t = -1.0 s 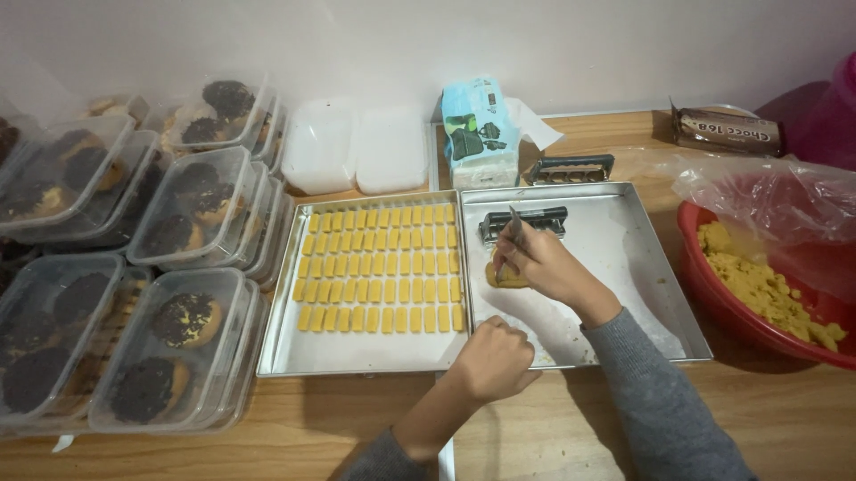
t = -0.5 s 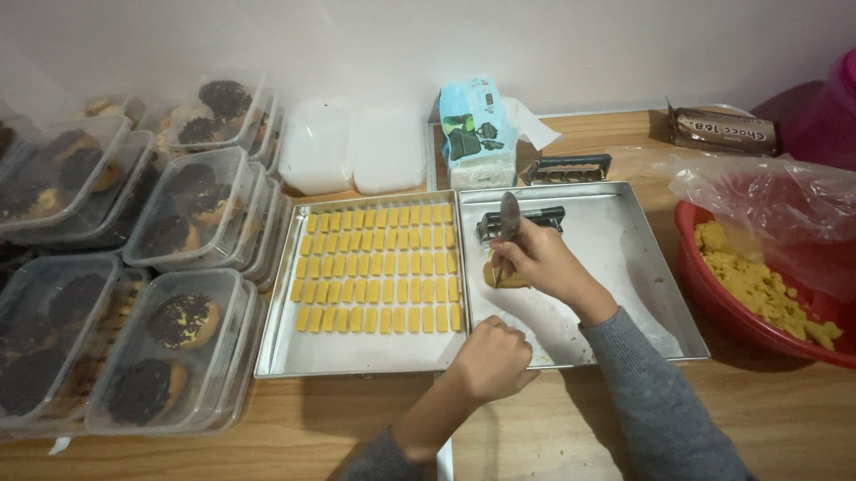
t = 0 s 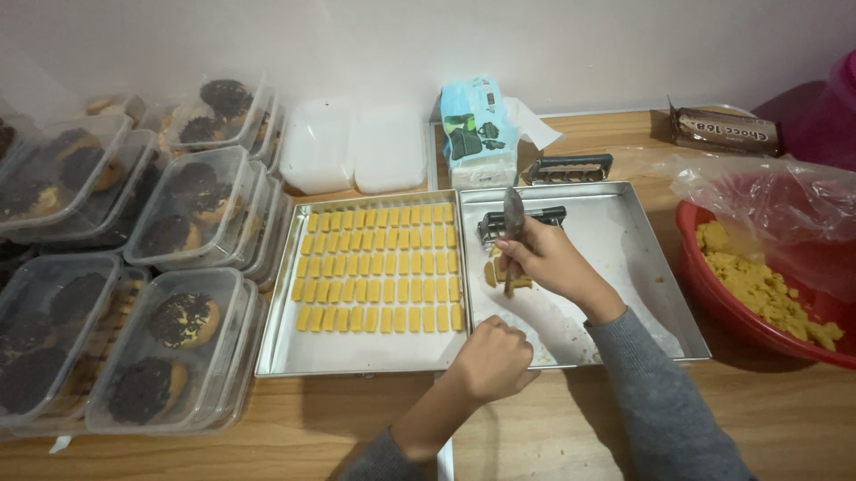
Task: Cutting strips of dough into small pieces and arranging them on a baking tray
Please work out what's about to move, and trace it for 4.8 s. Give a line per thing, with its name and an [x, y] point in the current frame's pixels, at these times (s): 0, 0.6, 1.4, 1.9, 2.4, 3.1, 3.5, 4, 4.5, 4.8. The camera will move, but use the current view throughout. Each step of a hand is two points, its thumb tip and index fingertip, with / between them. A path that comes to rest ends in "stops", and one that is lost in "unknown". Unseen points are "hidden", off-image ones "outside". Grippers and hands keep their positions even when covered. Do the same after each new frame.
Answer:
metal knife: [512, 240] [514, 236] [523, 237] [529, 237] [534, 235] [541, 237] [531, 241] [534, 241] [566, 250] [561, 247]
curved yellow dough scrap: [516, 283] [516, 283] [516, 283] [525, 291] [533, 292] [540, 293] [548, 300] stops
right hand: [499, 244]/[502, 250] [501, 245]/[503, 249] [513, 243]/[517, 249] [515, 244]/[520, 250] [519, 243]/[526, 247] [530, 241]/[535, 247] [523, 244]/[525, 249] [519, 244]/[519, 250] [552, 254]/[548, 260] [550, 250]/[540, 255]

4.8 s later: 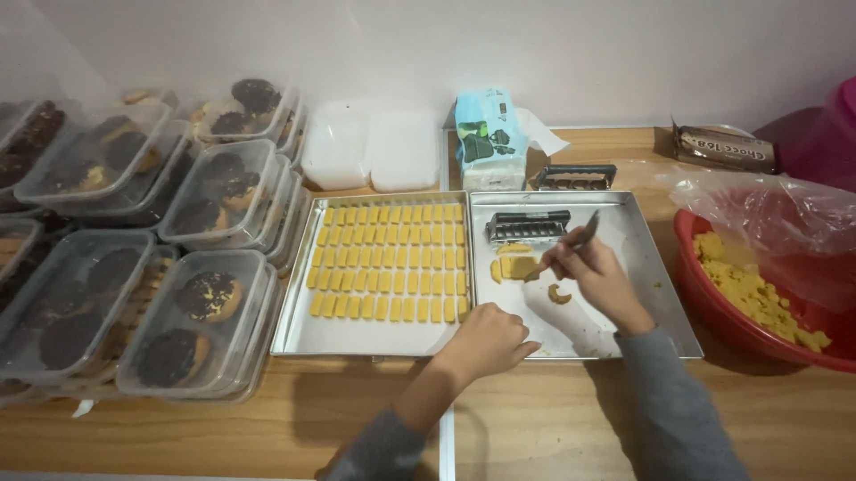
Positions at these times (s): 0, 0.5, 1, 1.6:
metal knife: [567, 244] [585, 246] [576, 319] [554, 338]
right hand: [556, 247]/[547, 251] [574, 247]/[567, 250] [571, 321]/[548, 302] [545, 349]/[535, 324]

